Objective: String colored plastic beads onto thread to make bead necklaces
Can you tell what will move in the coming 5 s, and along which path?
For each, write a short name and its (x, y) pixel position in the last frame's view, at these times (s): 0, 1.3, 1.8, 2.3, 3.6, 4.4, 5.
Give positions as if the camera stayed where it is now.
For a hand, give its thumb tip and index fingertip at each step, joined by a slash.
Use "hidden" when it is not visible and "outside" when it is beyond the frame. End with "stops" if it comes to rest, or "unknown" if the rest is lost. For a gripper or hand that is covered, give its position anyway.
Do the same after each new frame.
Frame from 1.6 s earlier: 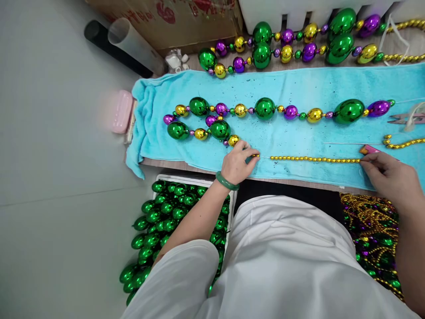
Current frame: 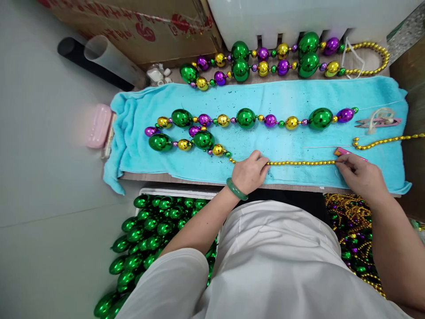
green, purple and gold bead necklace: (223, 121) (224, 119) (225, 119) (226, 118) (231, 116) (234, 116) (236, 114)
left hand: (268, 167)/(268, 163) (281, 163)/(281, 159) (288, 164)/(287, 159) (287, 164)/(287, 157) (306, 164)/(303, 158) (315, 161)/(311, 155) (332, 164)/(330, 156)

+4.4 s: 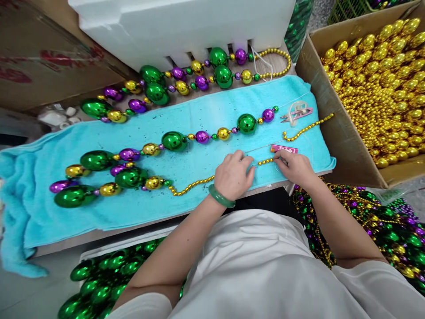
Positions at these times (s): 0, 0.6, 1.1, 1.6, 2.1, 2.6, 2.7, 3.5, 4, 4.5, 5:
green, purple and gold bead necklace: (151, 150) (151, 148) (150, 146) (146, 144) (146, 146) (145, 146) (144, 146) (140, 142) (131, 146) (133, 144) (138, 148)
short gold bead strand: (307, 128) (307, 128) (307, 128) (307, 128) (302, 129) (306, 127) (309, 125) (317, 128) (325, 131) hidden hidden
left hand: (254, 167)/(253, 162) (270, 166)/(269, 158) (244, 161)/(245, 162) (256, 157)/(255, 152) (270, 145)/(270, 151) (269, 139)/(270, 139) (277, 138)/(280, 138) (289, 130)/(286, 138) (282, 134)/(280, 142) (241, 141)/(242, 144) (228, 148)/(229, 150)
right hand: (277, 160)/(274, 159) (276, 161)/(274, 160) (271, 161)/(266, 160) (306, 136)/(304, 139) (285, 146)/(280, 143) (285, 141)/(281, 142) (286, 141)/(283, 142) (306, 127)/(298, 127) (323, 116)/(321, 117) outside (358, 110)/(356, 111)

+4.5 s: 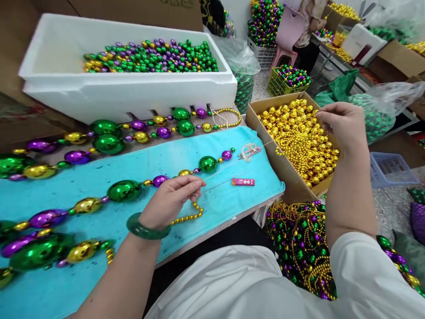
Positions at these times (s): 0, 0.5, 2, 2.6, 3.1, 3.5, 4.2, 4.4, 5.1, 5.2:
green, purple and gold bead necklace: (88, 206) (86, 209) (84, 208) (82, 212) (82, 212) (80, 213) (75, 217) stops
thread snips with ribbon loop: (250, 152) (250, 152) (250, 152) (250, 152) (250, 152) (247, 156) (248, 153) (236, 169) (232, 172) (237, 177)
pink lighter: (243, 182) (243, 182) (243, 182) (243, 182) (234, 189) (218, 197) stops
left hand: (202, 184)/(204, 186) (189, 192)/(191, 193) (173, 205)/(175, 207) (207, 191)/(207, 194) (202, 198)/(205, 192) (199, 195)/(203, 188) (200, 202)/(204, 187) (202, 201)/(204, 185) (207, 195)/(210, 196) (205, 193)/(207, 195)
right hand: (318, 114)/(318, 114) (287, 150)/(286, 151) (279, 148)/(277, 148) (264, 167)/(263, 165) (242, 188)/(242, 183) (246, 151)/(242, 150) (240, 155)/(245, 152) (219, 182)/(224, 175) (217, 179)/(221, 180) (227, 180)/(223, 181)

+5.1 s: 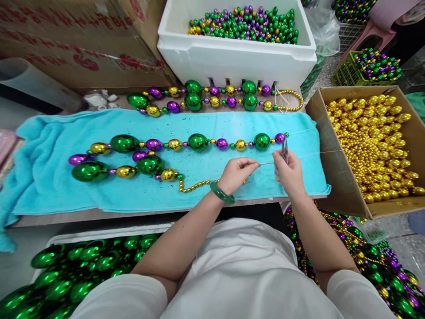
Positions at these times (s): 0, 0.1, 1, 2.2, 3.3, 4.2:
green, purple and gold bead necklace: (175, 144) (174, 144) (175, 144) (174, 144) (176, 142) (159, 150)
thread snips with ribbon loop: (285, 152) (289, 159) (268, 175) (268, 176) (281, 153) (292, 161)
left hand: (260, 165)/(259, 168) (258, 163)/(258, 166) (261, 168)/(261, 170) (260, 167)/(261, 170) (253, 160)/(251, 162) (240, 160)/(242, 162)
right hand: (276, 153)/(276, 156) (286, 157)/(277, 158) (267, 171)/(263, 176) (266, 172)/(263, 177) (280, 155)/(282, 149) (242, 164)/(237, 159)

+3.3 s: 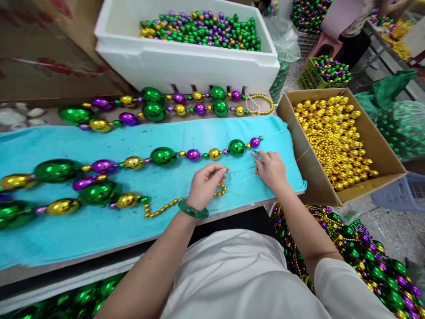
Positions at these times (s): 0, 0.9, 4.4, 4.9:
green, purple and gold bead necklace: (133, 163) (110, 176) (119, 172) (111, 170)
thread snips with ribbon loop: (259, 158) (265, 165) stops
left hand: (229, 169)/(228, 172) (214, 173)/(218, 174) (174, 161)/(180, 164) (169, 158)/(172, 162)
right hand: (258, 160)/(260, 153) (217, 178)/(210, 172) unknown

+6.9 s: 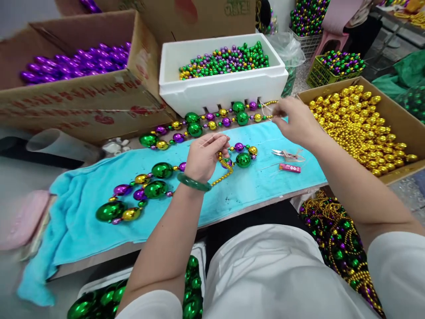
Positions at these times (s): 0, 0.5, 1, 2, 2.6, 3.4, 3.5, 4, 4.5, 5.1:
green, purple and gold bead necklace: (178, 172) (175, 174) (177, 175) (174, 176) (174, 175) (173, 177) (174, 176) (174, 176) (170, 177) (170, 177)
thread snips with ribbon loop: (288, 155) (283, 155) (274, 157) (239, 166) (236, 165) (299, 159) stops
left hand: (228, 139)/(228, 141) (218, 144)/(218, 145) (213, 143)/(214, 146) (222, 156)/(223, 158) (226, 158)/(227, 161) (214, 150)/(215, 152) (213, 149)/(213, 151) (213, 150)/(214, 152) (203, 148)/(204, 150) (203, 146)/(202, 148)
right hand: (272, 123)/(269, 121) (282, 153)/(284, 154) unknown

